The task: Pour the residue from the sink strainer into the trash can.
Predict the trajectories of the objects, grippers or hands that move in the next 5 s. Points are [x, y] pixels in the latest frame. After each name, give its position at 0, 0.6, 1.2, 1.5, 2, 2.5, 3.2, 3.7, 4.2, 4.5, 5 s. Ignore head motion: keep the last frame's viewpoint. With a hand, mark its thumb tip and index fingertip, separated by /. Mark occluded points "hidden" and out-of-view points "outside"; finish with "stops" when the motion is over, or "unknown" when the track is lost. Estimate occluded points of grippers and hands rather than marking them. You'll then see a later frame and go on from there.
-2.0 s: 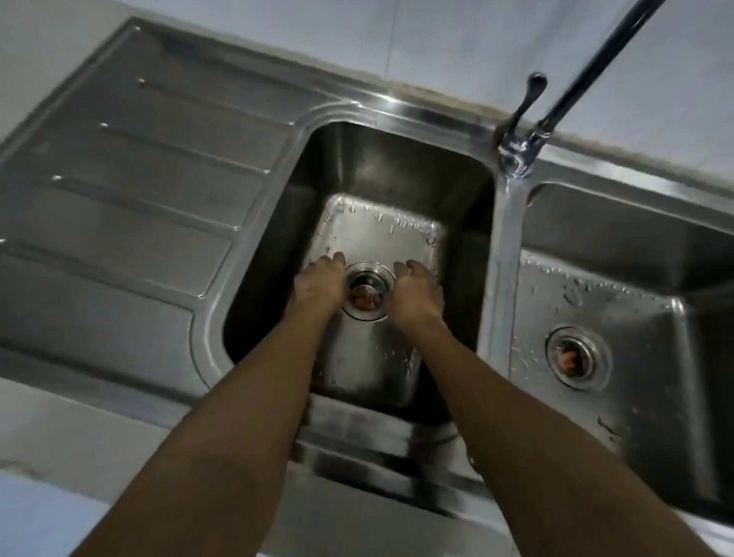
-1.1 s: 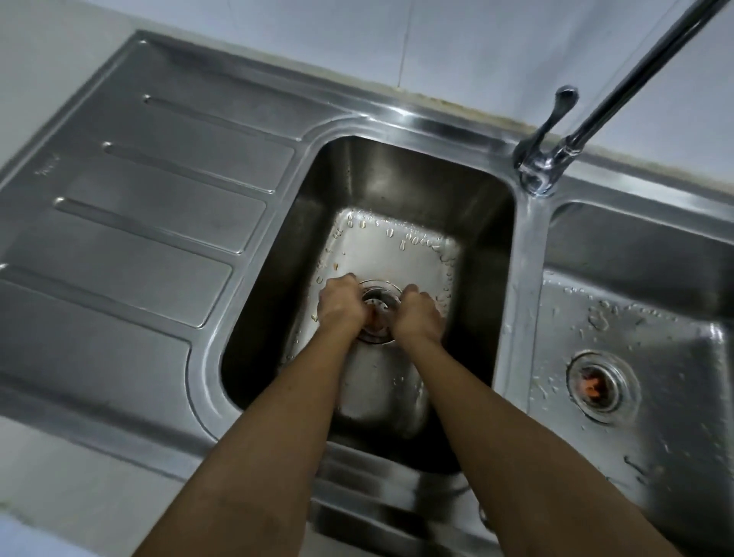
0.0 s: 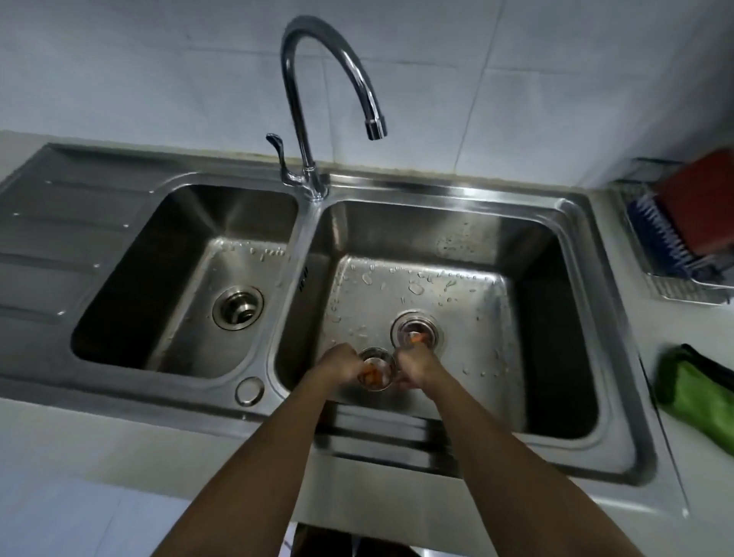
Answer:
perforated metal sink strainer: [416, 335] [416, 335] [416, 335] [419, 333] [426, 381] stops
left hand: [362, 364]/[362, 374] [375, 337]/[368, 331] [402, 326]/[401, 304] [412, 330]/[405, 308] [412, 369]/[417, 373] [417, 376]/[419, 385] [442, 318]/[446, 302] [526, 309]/[547, 264] [655, 333]/[646, 290] [662, 330]/[644, 292] [648, 333]/[638, 293]
right hand: [397, 357]/[390, 365] [417, 332]/[427, 330] [424, 336]/[444, 314] [424, 329]/[434, 319] [437, 373]/[438, 375] [438, 377]/[441, 383] [489, 327]/[500, 306] [631, 312]/[641, 288] outside [733, 264]/[717, 261] outside

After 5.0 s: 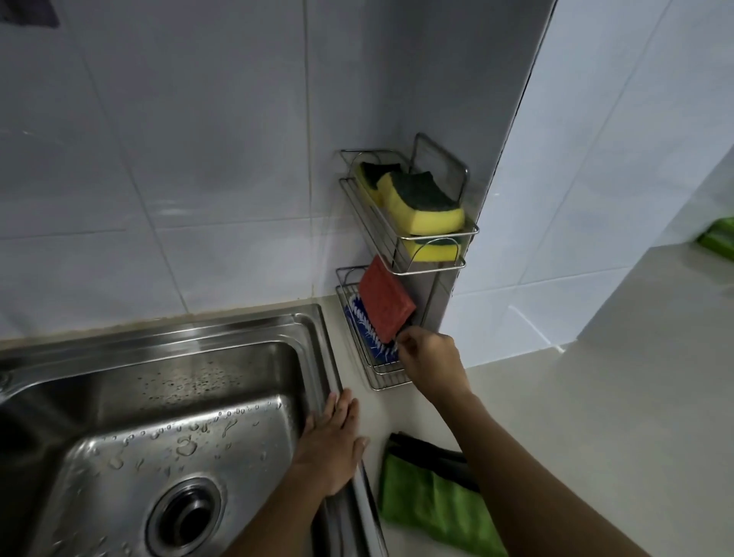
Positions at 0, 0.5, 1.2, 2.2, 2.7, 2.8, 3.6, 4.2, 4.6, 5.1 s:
thin red brush: [400, 334] [367, 308] outside [111, 556] [347, 486] outside outside outside outside outside
left hand: [366, 434]/[356, 393] [296, 458]/[294, 412] outside outside/[113, 539] outside/[317, 494] outside/[430, 556] outside outside outside outside
right hand: [402, 348]/[399, 343] [366, 306]/[371, 306] [105, 527]/[100, 540] [97, 556]/outside [316, 524]/[311, 528] outside outside outside outside outside

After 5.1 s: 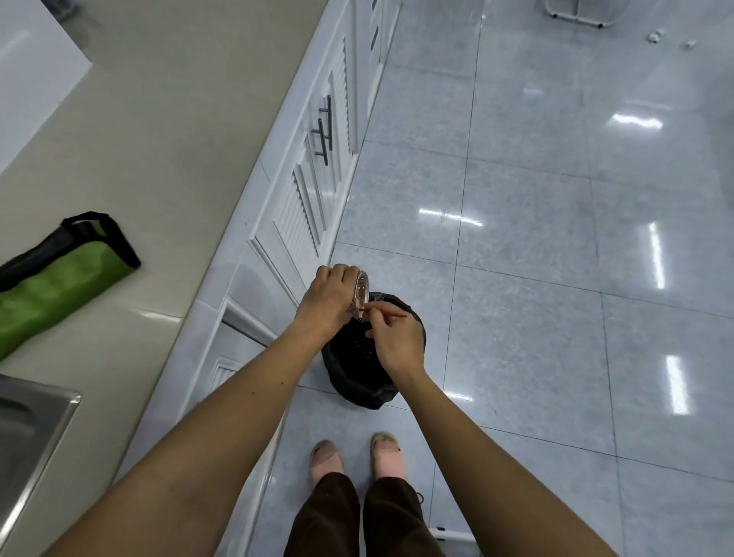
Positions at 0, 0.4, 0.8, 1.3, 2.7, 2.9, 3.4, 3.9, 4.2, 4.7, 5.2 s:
perforated metal sink strainer: [360, 295] [362, 293] [365, 299] [370, 302] [372, 255] [377, 255] [376, 245] [237, 230] outside outside outside
thin red brush: [384, 312] [389, 305] [405, 297] [417, 301] [414, 249] [417, 230] [295, 230] [51, 229] outside outside outside
left hand: [351, 309]/[353, 270] [331, 315]/[345, 284] [328, 316]/[347, 282] [342, 302]/[357, 287] [365, 269]/[373, 234] [365, 265]/[378, 236] [377, 268]/[367, 221] [273, 266]/[218, 203] outside outside outside
right hand: [375, 310]/[359, 306] [381, 302]/[364, 297] [408, 295]/[394, 293] [421, 302]/[413, 298] [421, 231]/[415, 245] [421, 218]/[413, 230] [481, 228]/[462, 232] [242, 166]/[266, 207] outside outside outside

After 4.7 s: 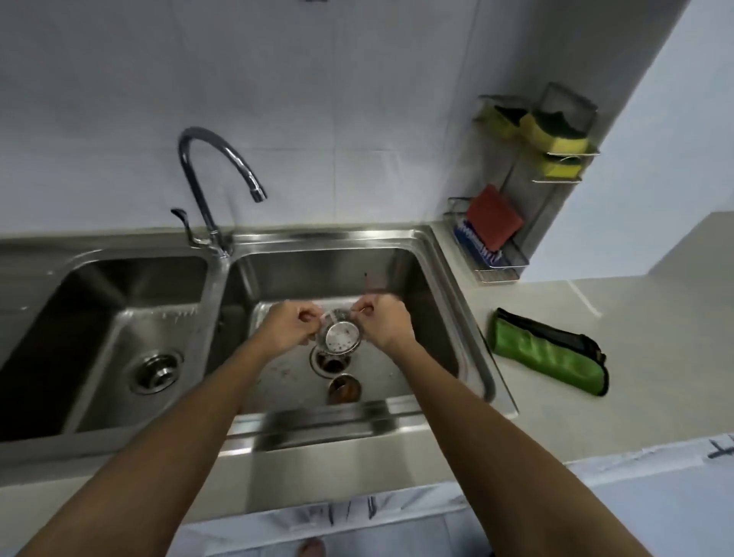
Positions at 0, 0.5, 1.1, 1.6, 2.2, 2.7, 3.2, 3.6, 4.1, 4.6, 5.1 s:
perforated metal sink strainer: [339, 333] [294, 397] [286, 407] [286, 407] hidden hidden hidden hidden hidden hidden hidden
perforated metal sink strainer: [344, 390] [344, 390] [342, 385] [345, 350] [580, 352] outside outside outside outside outside outside
thin red brush: [366, 287] [362, 324] [358, 356] [363, 321] [630, 304] outside outside outside outside outside outside
left hand: [317, 325]/[323, 327] [280, 380]/[282, 382] [334, 374]/[332, 367] [335, 341]/[335, 339] [534, 336]/[537, 329] outside outside outside outside outside outside
right hand: [352, 315]/[351, 316] [307, 380]/[304, 379] [351, 376]/[357, 371] [362, 339]/[359, 339] [615, 340]/[607, 331] outside outside outside outside outside outside

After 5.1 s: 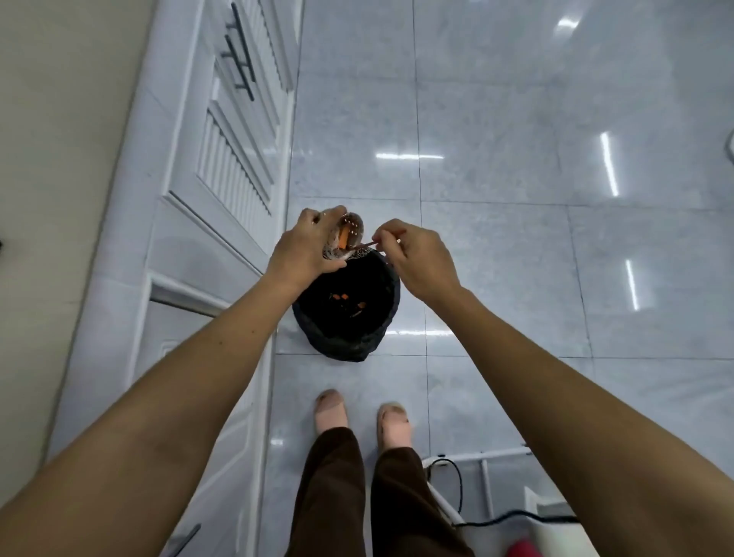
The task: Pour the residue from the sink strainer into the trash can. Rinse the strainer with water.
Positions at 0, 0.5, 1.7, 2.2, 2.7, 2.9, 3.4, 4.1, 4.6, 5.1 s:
perforated metal sink strainer: [344, 235] [333, 209] [337, 198] [338, 198] [317, 196] [297, 169] outside outside outside outside
thin red brush: [369, 243] [361, 196] [372, 206] [359, 221] [392, 171] [395, 134] hidden hidden hidden outside
left hand: [345, 265]/[341, 212] [331, 244]/[333, 186] [319, 229]/[347, 190] [317, 224]/[346, 190] [326, 230]/[312, 167] [323, 213]/[281, 134] outside outside outside outside
right hand: [383, 230]/[372, 239] [372, 178]/[362, 194] [395, 203]/[378, 204] [376, 220]/[361, 219] [430, 159]/[405, 170] [428, 94]/[403, 129] outside outside outside outside

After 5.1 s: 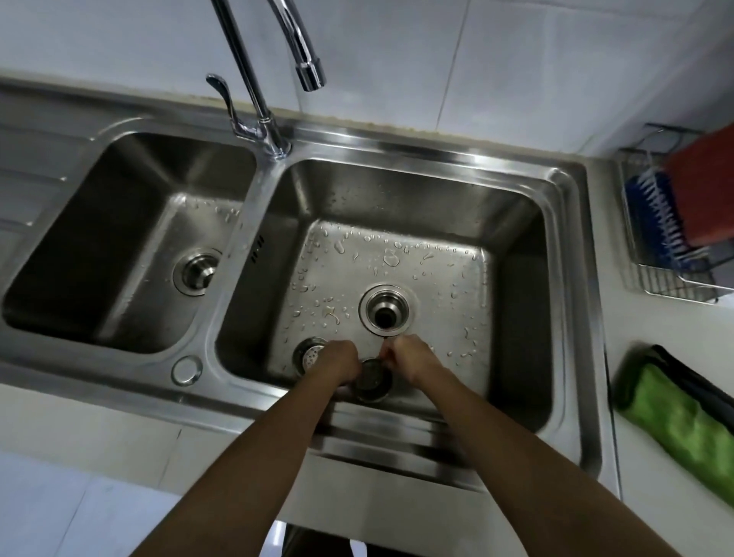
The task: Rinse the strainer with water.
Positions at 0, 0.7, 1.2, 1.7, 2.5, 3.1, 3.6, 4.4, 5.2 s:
thin red brush: [385, 347] [472, 297] outside outside hidden hidden hidden hidden hidden
left hand: [356, 361]/[348, 365] [392, 355]/[395, 326] [620, 354]/[626, 306] [615, 364]/[618, 313] [560, 352]/[561, 305] [300, 344]/[296, 332] [310, 348]/[303, 345] [295, 325]/[301, 311] [243, 259]/[234, 220]
right hand: [392, 363]/[382, 358] [475, 302]/[470, 299] outside [727, 284]/[718, 283] [669, 264]/[660, 248] [387, 280]/[385, 282] [339, 354]/[330, 362] [331, 321]/[331, 315] [225, 134]/[216, 79]

